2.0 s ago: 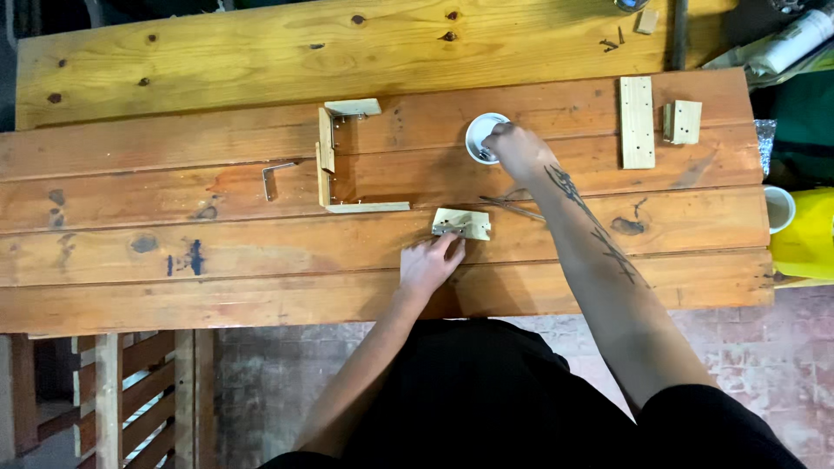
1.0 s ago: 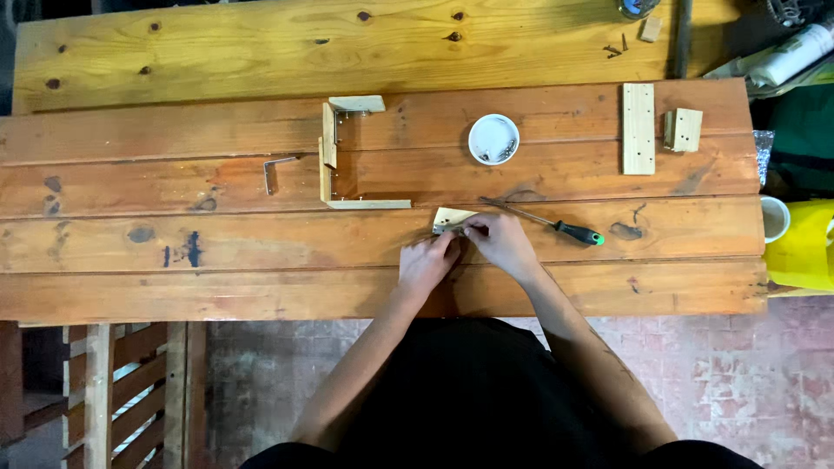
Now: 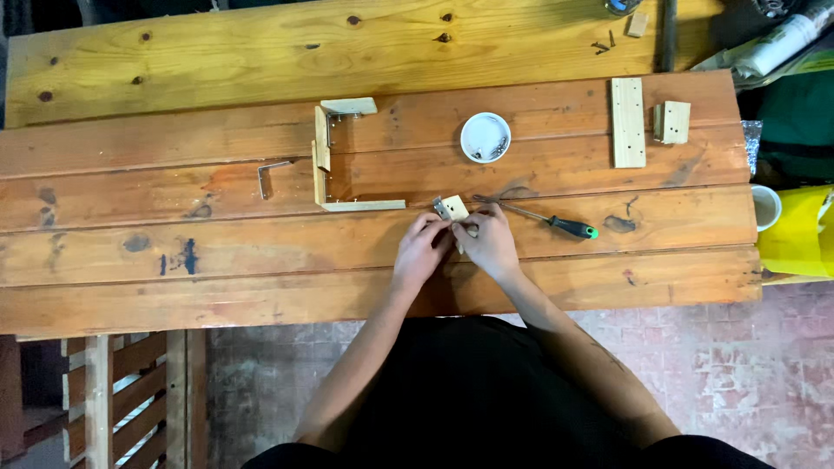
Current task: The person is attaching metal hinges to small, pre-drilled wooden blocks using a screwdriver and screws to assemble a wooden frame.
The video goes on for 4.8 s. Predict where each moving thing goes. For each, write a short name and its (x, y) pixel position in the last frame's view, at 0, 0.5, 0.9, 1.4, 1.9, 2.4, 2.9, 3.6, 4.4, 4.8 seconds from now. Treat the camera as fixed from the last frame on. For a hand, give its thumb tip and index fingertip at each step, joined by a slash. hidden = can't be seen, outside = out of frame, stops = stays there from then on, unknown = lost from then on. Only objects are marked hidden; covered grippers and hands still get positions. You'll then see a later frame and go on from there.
screwdriver with black and green handle: (551, 220) (551, 220) (551, 220) (578, 211) (489, 215) (479, 215) (474, 214) (460, 223) (497, 210) (494, 208)
right hand: (455, 229)/(462, 226) (455, 230)/(465, 231) (517, 232)/(530, 220) (581, 233)/(591, 214) (487, 223)/(496, 204) (479, 224)/(485, 206) (476, 219)/(479, 203) (465, 229)/(470, 220) (498, 215)/(504, 203) (501, 208)/(514, 197)

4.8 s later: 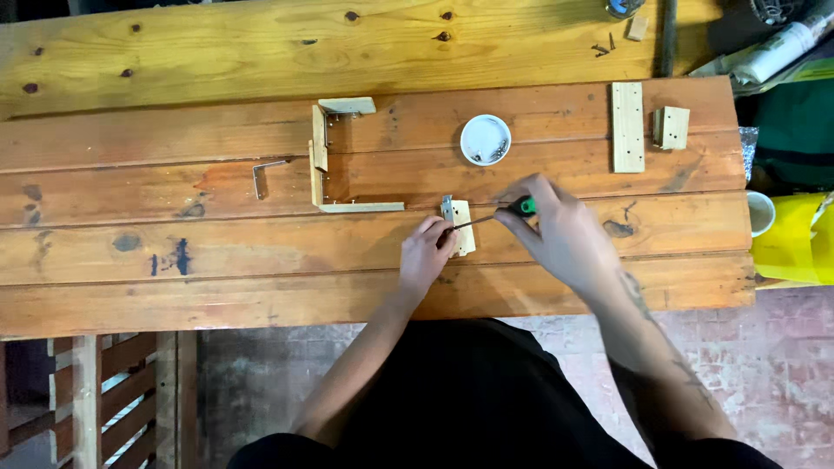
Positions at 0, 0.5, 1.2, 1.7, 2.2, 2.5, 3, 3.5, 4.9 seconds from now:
screwdriver with black and green handle: (502, 212) (509, 215) (509, 214) (494, 215) (513, 218) (584, 222) (551, 217) stops
left hand: (454, 235)/(453, 233) (453, 234)/(453, 232) (455, 235)/(453, 232) (454, 237)/(451, 233) (455, 233)/(452, 232) (459, 235)/(454, 231) (459, 242)/(449, 226) (464, 248)/(442, 194) (460, 247)/(447, 201)
right hand: (507, 212)/(520, 201) (508, 207)/(531, 209) (502, 215)/(524, 211) (501, 218)/(512, 221) (515, 208)/(522, 207) (572, 227)/(578, 215) (521, 187)/(527, 180) (484, 156)/(482, 156) (461, 210)/(457, 204)

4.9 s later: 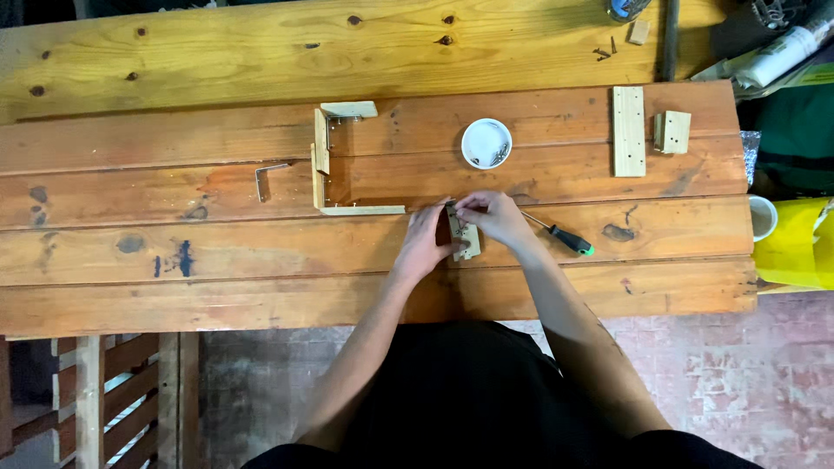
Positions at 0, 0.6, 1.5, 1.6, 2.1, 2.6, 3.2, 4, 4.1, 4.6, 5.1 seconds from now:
screwdriver with black and green handle: (550, 229) (550, 229) (550, 229) (550, 229) (550, 229) (613, 222) (466, 207) (465, 210) (464, 204) (462, 206) (470, 199)
left hand: (461, 250)/(450, 204) (460, 250)/(447, 200) (449, 232)/(453, 216) (450, 232)/(452, 216) (450, 223)/(451, 215) stops
right hand: (463, 213)/(459, 207) (456, 212)/(469, 192) (456, 212)/(473, 192) (455, 212)/(472, 192) (521, 232)/(530, 211) (584, 232)/(609, 210) (463, 198)/(476, 174) (461, 195)/(489, 193) (468, 199)/(484, 183) (456, 206)/(479, 184) (462, 182)/(501, 184)

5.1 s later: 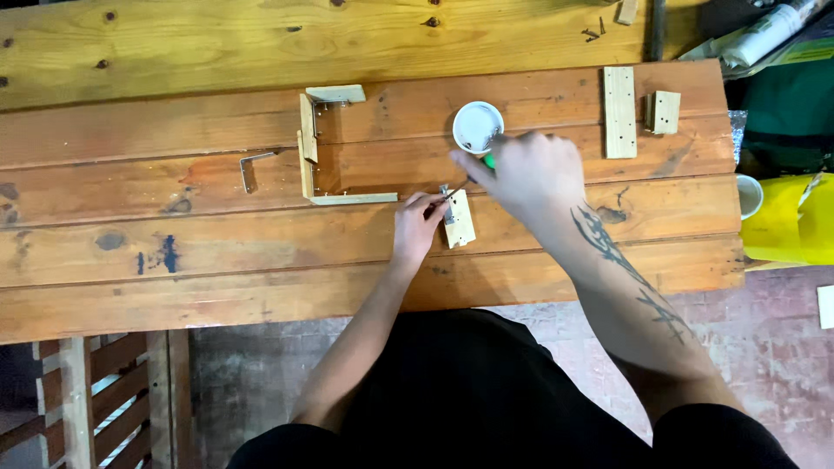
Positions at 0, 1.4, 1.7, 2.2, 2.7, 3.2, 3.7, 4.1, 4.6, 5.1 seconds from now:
screwdriver with black and green handle: (476, 173) (464, 191) (464, 181) (463, 185) (464, 184) (476, 180) (558, 191) (637, 210) (645, 207) (645, 207)
small wooden block with metal bracket: (457, 219) (457, 221) (458, 219) (457, 220) (457, 221) (459, 218) (462, 219) (462, 230) (470, 234) (474, 247)
long pre-drilled wooden plank: (619, 112) (619, 112) (619, 112) (619, 112) (619, 112) (619, 112) (619, 112) (619, 112) (632, 110) (556, 159)
left hand: (446, 208)/(445, 201) (447, 209)/(445, 203) (449, 209)/(445, 203) (449, 209)/(442, 203) (449, 209)/(444, 204) (450, 208)/(444, 203) (453, 210)/(451, 204) (455, 219)/(460, 217) (467, 236)/(475, 224) (470, 234)/(462, 210)
right hand: (458, 162)/(498, 164) (451, 196)/(476, 185) (462, 193)/(469, 177) (471, 197)/(470, 187) (473, 195)/(471, 191) (482, 195)/(477, 189) (539, 199)/(553, 194) (621, 228)/(632, 220) (604, 149)/(629, 154) (565, 200)/(589, 211)

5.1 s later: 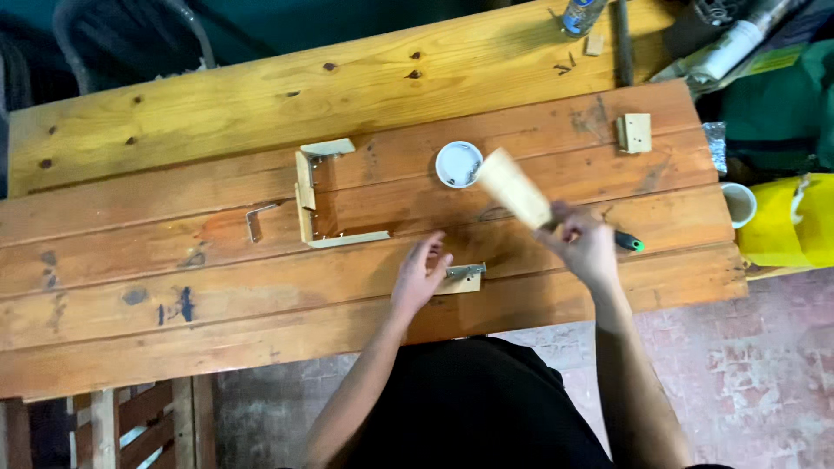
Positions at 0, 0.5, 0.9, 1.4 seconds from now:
small wooden block with metal bracket: (460, 278) (460, 278) (458, 281) (411, 256)
long pre-drilled wooden plank: (516, 190) (460, 242) stops
left hand: (453, 266)/(445, 244) (430, 273)/(423, 261) (443, 308)/(433, 279) (416, 279)/(398, 246)
right hand: (540, 226)/(565, 235) (501, 253)/(505, 243) (489, 276)/(487, 266) (455, 250)/(453, 237)

